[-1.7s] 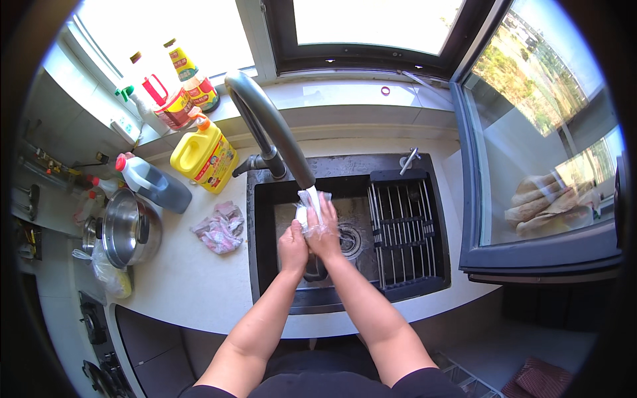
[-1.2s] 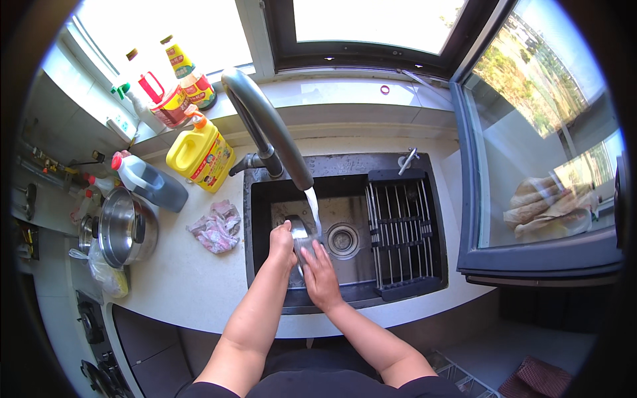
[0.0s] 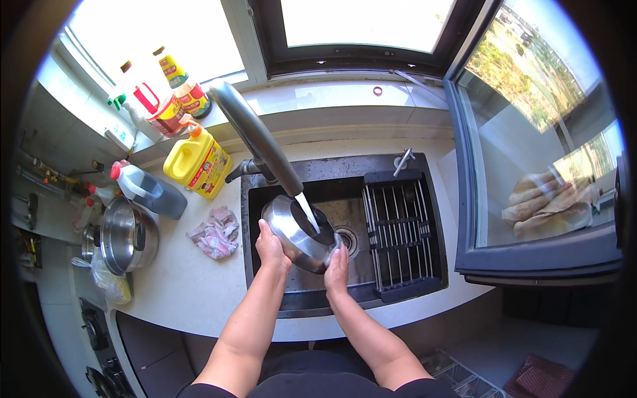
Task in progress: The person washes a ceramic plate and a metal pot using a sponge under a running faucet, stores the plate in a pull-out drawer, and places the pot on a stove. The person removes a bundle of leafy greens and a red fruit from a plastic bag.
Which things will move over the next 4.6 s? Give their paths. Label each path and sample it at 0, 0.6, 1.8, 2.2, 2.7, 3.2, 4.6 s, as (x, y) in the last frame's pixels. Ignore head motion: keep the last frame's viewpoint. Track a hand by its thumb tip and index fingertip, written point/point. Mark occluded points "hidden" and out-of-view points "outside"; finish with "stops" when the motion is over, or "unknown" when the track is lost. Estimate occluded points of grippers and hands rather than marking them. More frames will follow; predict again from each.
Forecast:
steel pot lid with glass center: (301, 233) (308, 234) (308, 229) (311, 245) (317, 242) (315, 255) (328, 258)
gray scouring sponge: (334, 248) (320, 207) (401, 239) stops
left hand: (260, 221)/(277, 218) (301, 234)/(305, 250) (315, 223)/(313, 232) (326, 267)/(312, 259) (249, 187)/(241, 184) (288, 285)/(291, 264) (301, 294)/(297, 269)
right hand: (336, 250)/(340, 241) (323, 207)/(317, 206) (328, 227)/(331, 226) (338, 270)/(335, 262) (345, 274)/(345, 257) (333, 259)/(345, 234) (287, 264)/(285, 263)

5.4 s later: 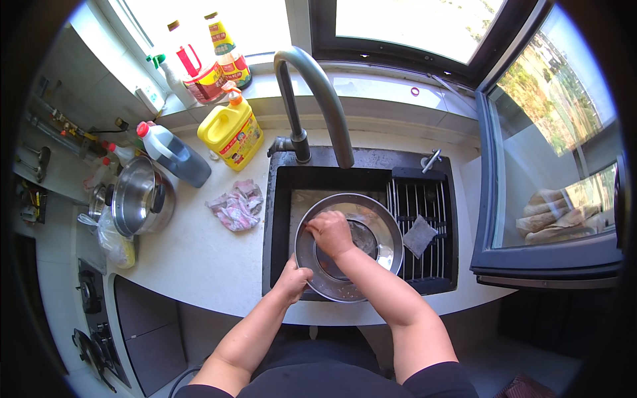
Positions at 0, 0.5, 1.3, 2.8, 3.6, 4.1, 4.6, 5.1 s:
steel pot lid with glass center: (348, 247) (333, 239) (340, 248) (333, 240) (324, 234) (328, 229) (334, 238) (328, 236)
gray scouring sponge: (419, 236) (420, 232) (306, 227) (298, 240) (309, 269) (297, 250) (301, 246) (303, 257)
left hand: (311, 275)/(314, 250) (298, 269)/(300, 244) (307, 279)/(306, 253) (301, 272)/(297, 247) (301, 266)/(294, 248) (309, 269)/(296, 244) (310, 279)/(300, 253) (305, 275)/(298, 249)
right hand: (310, 233)/(308, 234) (411, 239)/(415, 231) (303, 234)/(304, 230) (295, 254)/(293, 247) (297, 256)/(299, 264) (290, 237)/(294, 244) (299, 236)/(307, 234) (300, 249)/(304, 243)

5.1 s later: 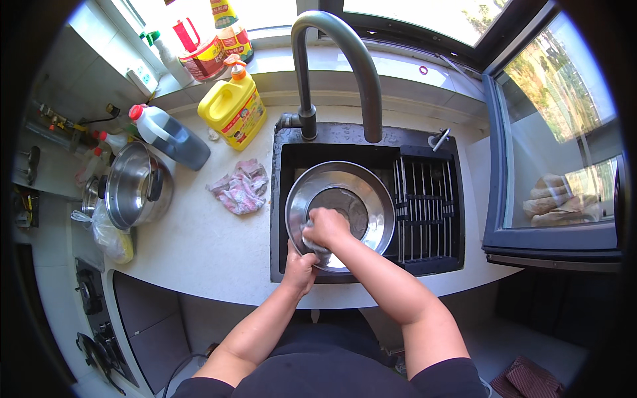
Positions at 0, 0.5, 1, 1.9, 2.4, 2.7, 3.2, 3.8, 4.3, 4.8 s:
steel pot lid with glass center: (339, 216) (333, 216) (333, 210) (329, 216) (330, 220) (332, 228) (346, 233) (348, 230) (339, 226) (324, 218)
gray scouring sponge: (315, 239) (325, 254) (326, 250) (349, 229) (327, 250) (362, 214) (311, 209) (325, 191) (355, 194) (363, 197)
left hand: (317, 257)/(308, 230) (308, 261)/(303, 231) (290, 229)/(308, 226) (289, 230)/(302, 226) (293, 238)/(307, 237) (308, 260)/(304, 241) (316, 272)/(315, 245) (320, 268)/(316, 241) (315, 266)/(312, 239) (302, 262)/(294, 233)
right hand: (310, 230)/(313, 223) (328, 254)/(333, 246) (325, 254)/(332, 243) (350, 236)/(352, 233) (320, 253)/(329, 247) (364, 223)/(363, 221) (310, 209)/(318, 208) (322, 199)/(324, 198) (354, 209)/(356, 194) (360, 213)/(358, 204)

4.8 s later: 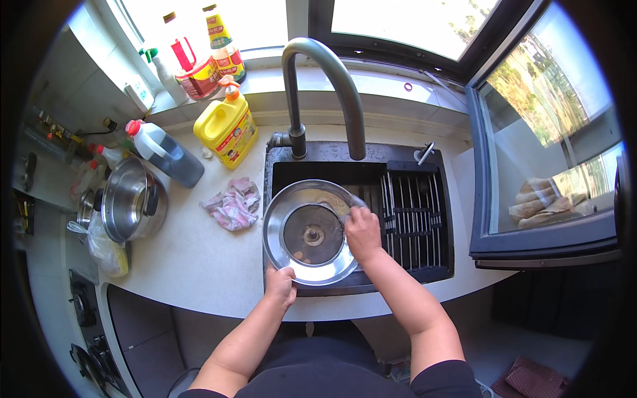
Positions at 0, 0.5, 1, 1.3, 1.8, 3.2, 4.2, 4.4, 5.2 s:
steel pot lid with glass center: (315, 233) (333, 256) (317, 240) (333, 249) (350, 243) (344, 234) (331, 241) (345, 243) (328, 239)
gray scouring sponge: (352, 212) (320, 209) (361, 234) (368, 217) (358, 190) (343, 196) (353, 246) (323, 214) (343, 210)
left hand: (295, 276)/(286, 248) (304, 290)/(303, 263) (296, 271)/(289, 251) (288, 233)/(297, 230) (311, 266)/(316, 238) (314, 269)/(311, 240) (307, 272)/(302, 248) (315, 273)/(312, 249) (303, 271)/(298, 246)
right hand: (350, 228)/(348, 219) (330, 207)/(328, 201) (356, 238)/(365, 235) (369, 222)/(369, 217) (340, 204)/(342, 199) (349, 197)/(347, 194) (361, 232)/(360, 231) (332, 222)/(329, 219) (349, 217)/(347, 212)

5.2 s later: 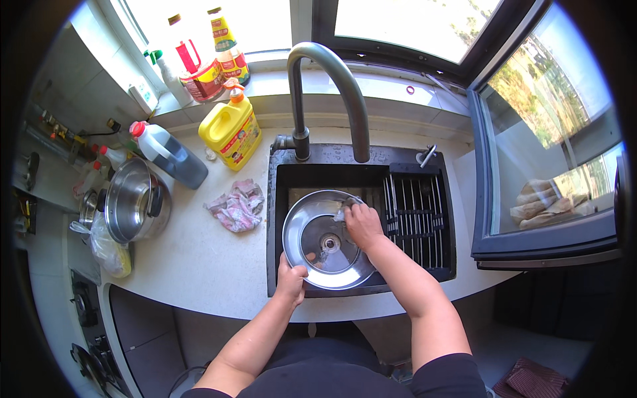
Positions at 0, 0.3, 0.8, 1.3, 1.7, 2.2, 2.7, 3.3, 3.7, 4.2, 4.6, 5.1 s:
steel pot lid with glass center: (330, 241) (325, 236) (326, 239) (329, 213) (327, 211) (335, 229) (344, 228) (351, 209) (326, 225) (350, 230) (345, 232) (330, 235)
gray scouring sponge: (344, 212) (343, 264) (299, 233) (382, 213) (412, 235) stops
left hand: (306, 272)/(300, 248) (301, 265)/(292, 241) (302, 246)/(286, 229) (301, 227)/(307, 208) (293, 217)/(288, 200) (268, 174)/(267, 148) (306, 221)/(297, 221) (314, 208)/(309, 197) (269, 139)/(258, 138) (317, 202)/(320, 208) (306, 218)/(316, 216) (291, 249)/(302, 243)
right hand: (350, 219)/(349, 214) (346, 264)/(348, 261) (296, 228)/(300, 228) (386, 223)/(389, 214) (360, 223)/(360, 225) (368, 249)/(364, 242) (373, 252)/(368, 253) (370, 244)/(368, 240) (353, 260)/(352, 260) (376, 256)/(382, 244) (382, 250)/(387, 236) (344, 234)/(351, 206)

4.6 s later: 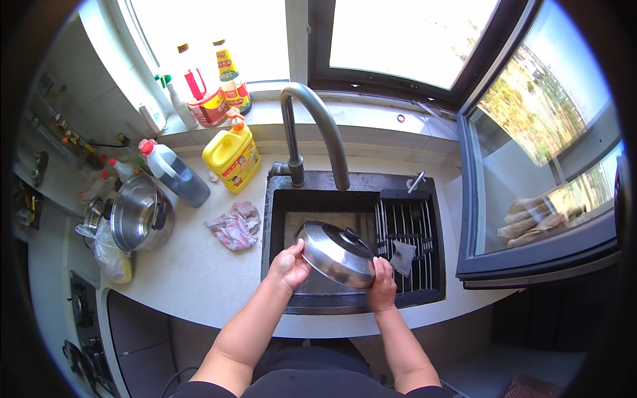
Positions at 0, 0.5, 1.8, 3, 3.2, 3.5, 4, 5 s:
steel pot lid with glass center: (336, 254) (321, 256) (141, 211) (139, 211) (139, 211) (144, 223) (92, 295) (59, 305)
steel pot with black handles: (141, 213) (141, 213) (141, 213) (141, 213) (146, 219) (149, 232) (99, 301) (65, 310)
left hand: (299, 239)/(308, 238) (283, 266)/(294, 262) (125, 234)/(119, 223) (113, 202)/(105, 197) (121, 191)/(118, 199) (119, 206)/(114, 207) (87, 311)/(83, 307) (60, 326)/(62, 332)
right hand: (370, 271)/(375, 258) (333, 255)/(340, 229) (127, 221)/(119, 199) (157, 204)/(162, 187) (175, 218)/(191, 207) (183, 233)/(204, 217) (112, 281)/(120, 247) (59, 285)/(57, 271)

